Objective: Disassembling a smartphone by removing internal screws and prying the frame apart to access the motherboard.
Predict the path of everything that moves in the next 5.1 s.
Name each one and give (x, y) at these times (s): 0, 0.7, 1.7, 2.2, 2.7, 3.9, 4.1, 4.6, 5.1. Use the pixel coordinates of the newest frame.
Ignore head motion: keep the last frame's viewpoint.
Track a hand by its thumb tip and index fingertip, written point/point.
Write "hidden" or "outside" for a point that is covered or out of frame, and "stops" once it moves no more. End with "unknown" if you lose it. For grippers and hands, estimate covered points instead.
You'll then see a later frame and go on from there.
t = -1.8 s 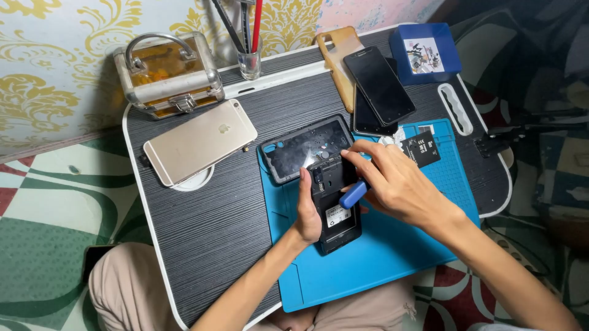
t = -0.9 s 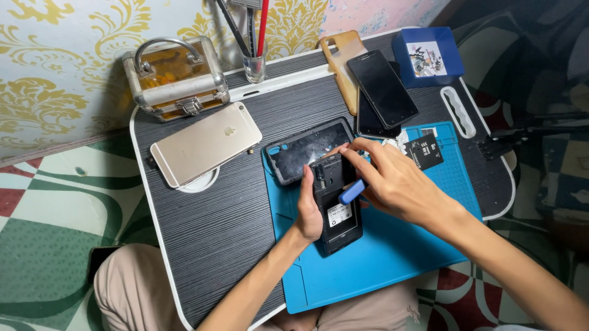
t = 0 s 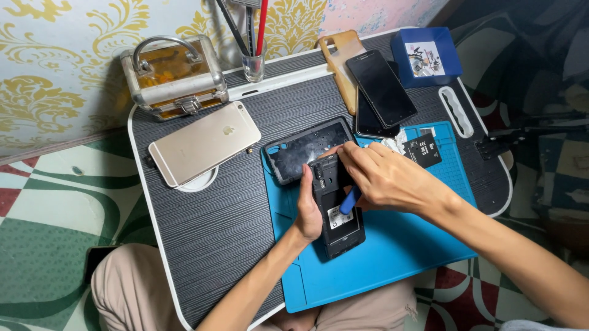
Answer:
black smartphone with back cover removed: (337, 206) (326, 197) (330, 201) stops
blue-handled screwdriver: (351, 199) (363, 214) (371, 211) stops
left hand: (303, 163)/(343, 150) (287, 151)/(331, 139) (294, 157)/(341, 144) (297, 157)/(344, 144) (298, 157)/(345, 144) (301, 157)/(349, 145) (301, 158)/(350, 147) (304, 158)/(351, 147) (306, 159)/(355, 148)
right hand: (348, 168)/(341, 154) (370, 221)/(371, 210) (401, 191)/(394, 191) (369, 179)/(367, 176) (365, 182)/(368, 178) (378, 171)/(376, 168) (382, 166)/(379, 164) (376, 168)/(376, 167) (381, 161)/(376, 161)

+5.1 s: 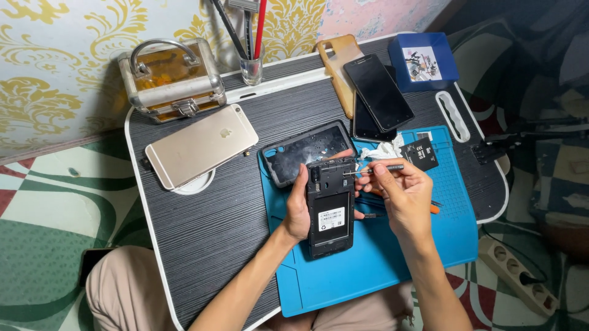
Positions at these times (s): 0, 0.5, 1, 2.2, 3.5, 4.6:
black smartphone with back cover removed: (330, 208) (331, 208) (330, 210) (324, 224) (325, 225) (334, 222)
thin metal pry tool with dark grip: (375, 170) (376, 171) (408, 170) (401, 191) (395, 192) (418, 190)
left hand: (303, 162)/(352, 151) (305, 163)/(352, 152) (299, 167)/(356, 157) (297, 168)/(356, 175) (305, 165)/(352, 179) (306, 186)/(370, 190)
right hand: (378, 164)/(373, 165) (380, 163)/(374, 165) (430, 167)/(413, 170) (423, 189)/(407, 193) (406, 189)/(394, 191) (433, 185)/(421, 188)

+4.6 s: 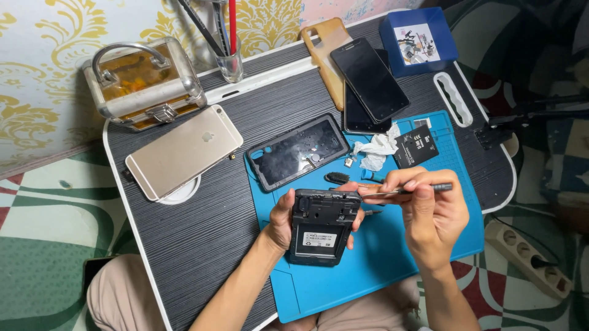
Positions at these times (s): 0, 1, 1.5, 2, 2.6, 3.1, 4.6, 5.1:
thin metal pry tool with dark grip: (408, 190) (408, 187) (409, 192) (410, 191) (410, 191) (413, 200) (380, 172) (380, 167)
left hand: (289, 191)/(360, 190) (304, 204)/(366, 205) (305, 206)/(367, 205) (306, 207)/(368, 207) (306, 207)/(367, 206) (307, 206)/(368, 204) (310, 196)/(365, 214) (313, 192)/(367, 206)
right hand: (424, 185)/(412, 188) (414, 179)/(406, 184) (412, 187)/(405, 192) (413, 184)/(406, 192) (412, 187)/(406, 193) (414, 200)/(406, 199) (377, 166)/(374, 179) (377, 154)/(374, 169)

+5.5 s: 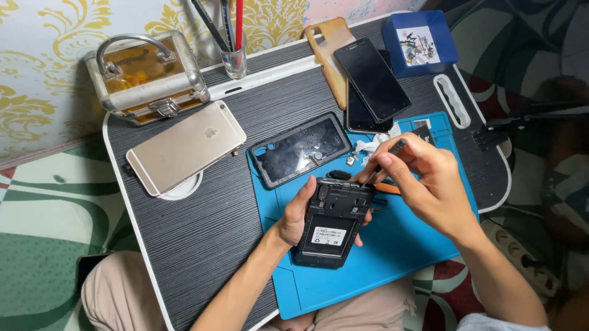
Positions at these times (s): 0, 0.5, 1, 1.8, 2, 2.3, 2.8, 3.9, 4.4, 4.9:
black smartphone with back cover removed: (332, 222) (315, 205) (316, 200) (321, 206) (330, 192) (332, 195) (330, 200) (346, 205) (331, 195) (328, 195)
thin metal pry tool with dark grip: (384, 163) (401, 214) (409, 225) (364, 249) (370, 245) (379, 240) hidden (423, 229) (372, 228) (366, 235)
left hand: (313, 175)/(371, 200) (274, 156)/(328, 134) (270, 160)/(325, 138) (289, 163)/(309, 129) (334, 218)/(339, 157) (337, 225)/(332, 142) (340, 236)/(329, 138) (376, 249)/(322, 154) (371, 231)/(308, 162) (367, 223)/(304, 169)
right hand: (382, 157)/(374, 167) (401, 211)/(387, 209) (406, 220)/(393, 219) (340, 263)/(338, 238) (350, 250)/(349, 226) (352, 253)/(352, 228) (346, 264)/(344, 235) (417, 234)/(406, 195) (363, 236)/(363, 216) (349, 240)/(356, 219)

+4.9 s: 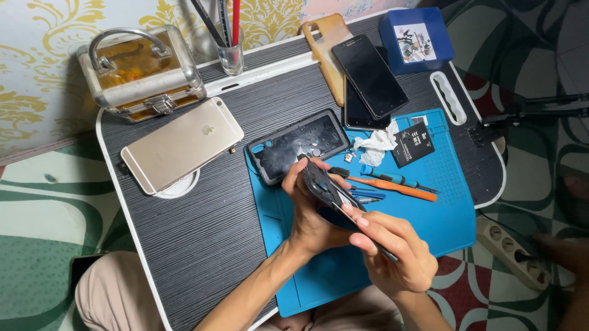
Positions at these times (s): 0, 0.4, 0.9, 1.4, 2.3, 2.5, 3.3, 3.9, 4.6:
black smartphone with back cover removed: (331, 193) (328, 191) (324, 189) (324, 185) (335, 190) (334, 194) (326, 209) (330, 209) (331, 210)
thin metal pry tool with dark grip: (371, 234) (365, 242) (358, 229) (363, 228) (373, 225) (417, 248) (375, 164) (383, 178) (385, 181)
left hand: (371, 221)/(307, 167) (357, 207)/(308, 171) (362, 206)/(305, 169) (358, 202)/(304, 167) (369, 218)/(305, 157) (374, 214)/(306, 160) (340, 201)/(349, 152) (340, 211)/(349, 148) (342, 210)/(348, 148)
right hand: (353, 238)/(360, 217) (343, 239)/(352, 224) (348, 233)/(354, 219) (338, 232)/(346, 218) (365, 226)/(354, 205) (414, 247)/(381, 225) (345, 185)/(347, 156) (345, 174)/(347, 158) (347, 180)/(352, 160)

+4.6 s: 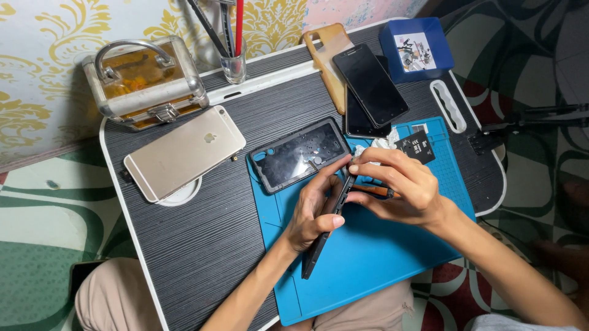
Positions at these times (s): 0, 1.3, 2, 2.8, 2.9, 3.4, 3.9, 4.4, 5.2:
black smartphone with back cover removed: (329, 219) (327, 207) (330, 211) (332, 213) stops
thin metal pry tool with dark grip: (383, 190) (385, 156) (387, 165) (390, 167) (391, 168) (392, 166) (394, 163) (396, 164) (398, 165)
left hand: (340, 219)/(347, 156) (337, 221)/(342, 154) (332, 231)/(357, 174) (330, 231)/(358, 184) (334, 232)/(360, 184) (334, 229)/(358, 184) (336, 226)/(358, 184) (331, 230)/(356, 176) (333, 232)/(361, 181)
right hand: (346, 189)/(351, 169) (351, 188)/(356, 159) (352, 194)/(365, 173) (352, 194)/(372, 176) (353, 194)/(372, 176) (354, 195)/(375, 176) (351, 197)/(381, 176) stops

